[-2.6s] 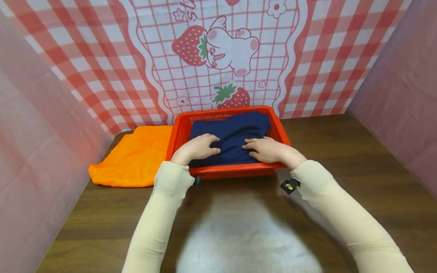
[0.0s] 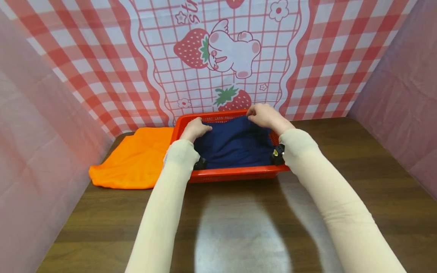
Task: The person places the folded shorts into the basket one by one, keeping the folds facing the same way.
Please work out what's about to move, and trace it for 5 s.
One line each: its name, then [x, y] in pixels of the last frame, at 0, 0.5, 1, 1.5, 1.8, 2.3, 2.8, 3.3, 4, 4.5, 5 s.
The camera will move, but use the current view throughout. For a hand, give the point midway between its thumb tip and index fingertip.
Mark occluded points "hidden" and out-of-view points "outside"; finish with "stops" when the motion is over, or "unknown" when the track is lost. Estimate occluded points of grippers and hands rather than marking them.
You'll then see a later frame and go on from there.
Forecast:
left hand: [211, 124] [214, 129] [213, 132] [205, 126] [205, 126] [221, 135] [220, 138] [220, 139] [214, 129] [210, 132] [208, 141]
right hand: [251, 116] [252, 113] [250, 119] [249, 119] [248, 125] [242, 128] [242, 130] [243, 135] [246, 129] [249, 125] [253, 135]

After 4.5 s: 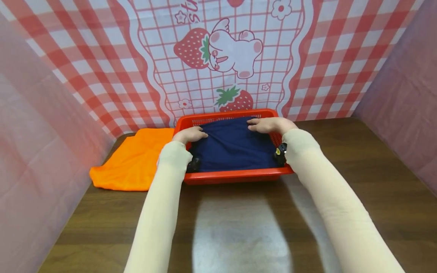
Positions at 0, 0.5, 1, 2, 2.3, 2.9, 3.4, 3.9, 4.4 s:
left hand: [211, 132] [208, 143] [214, 151] [214, 170] [214, 170] [214, 171] [216, 169] [219, 168] [214, 169]
right hand: [251, 125] [255, 136] [257, 147] [267, 164] [267, 163] [266, 172] [262, 176] [264, 172] [264, 172]

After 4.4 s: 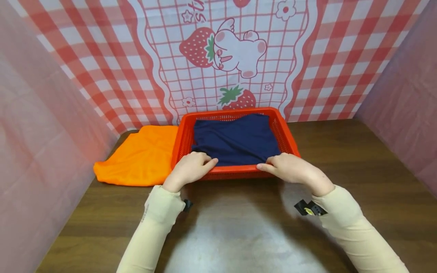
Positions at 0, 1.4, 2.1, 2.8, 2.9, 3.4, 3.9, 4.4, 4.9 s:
orange folded shorts: [143, 157] [143, 157] [143, 157] [143, 157] [143, 157] [148, 156] [151, 160] [150, 169] [148, 173]
left hand: [217, 166] [166, 140] [131, 146] [121, 163] [121, 165] [119, 170] [125, 177] [122, 188] [123, 174]
right hand: [266, 170] [216, 182] [196, 196] [185, 187] [184, 186] [182, 183] [182, 189] [187, 196] [190, 188]

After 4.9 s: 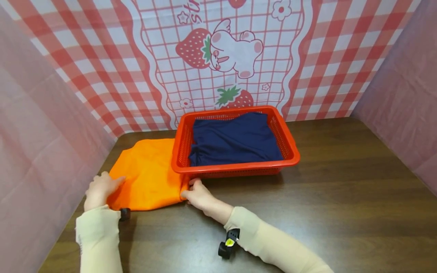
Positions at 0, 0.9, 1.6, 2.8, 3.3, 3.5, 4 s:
orange folded shorts: [146, 176] [146, 184] [148, 188] [148, 190] [144, 193] [141, 193] [134, 196]
left hand: [121, 177] [130, 176] [137, 176] [136, 172] [134, 172] [131, 170] [125, 169]
right hand: [189, 190] [186, 191] [179, 188] [177, 187] [174, 185] [172, 186] [164, 187]

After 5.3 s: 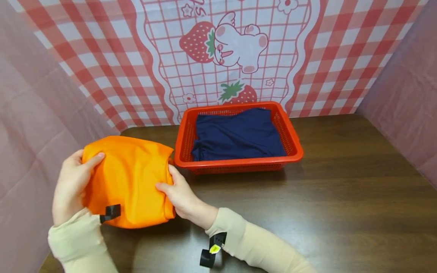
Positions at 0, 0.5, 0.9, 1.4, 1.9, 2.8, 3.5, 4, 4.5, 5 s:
orange folded shorts: [128, 182] [137, 173] [145, 167] [156, 157] [167, 150] [182, 145] [201, 136] [210, 136] [222, 130] [232, 130]
left hand: [109, 152] [113, 146] [122, 145] [138, 142] [154, 143] [167, 132] [187, 121] [194, 119] [204, 114] [215, 116]
right hand: [160, 175] [168, 162] [173, 156] [185, 146] [192, 140] [207, 127] [227, 118] [240, 114] [251, 110] [261, 111]

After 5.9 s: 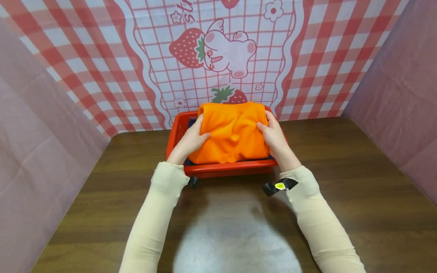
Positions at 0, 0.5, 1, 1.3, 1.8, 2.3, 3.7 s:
left hand: [212, 121] [209, 128] [204, 126] [205, 130] [206, 138] [213, 140] [215, 145]
right hand: [262, 115] [263, 119] [266, 120] [268, 121] [264, 125] [256, 133] [248, 144]

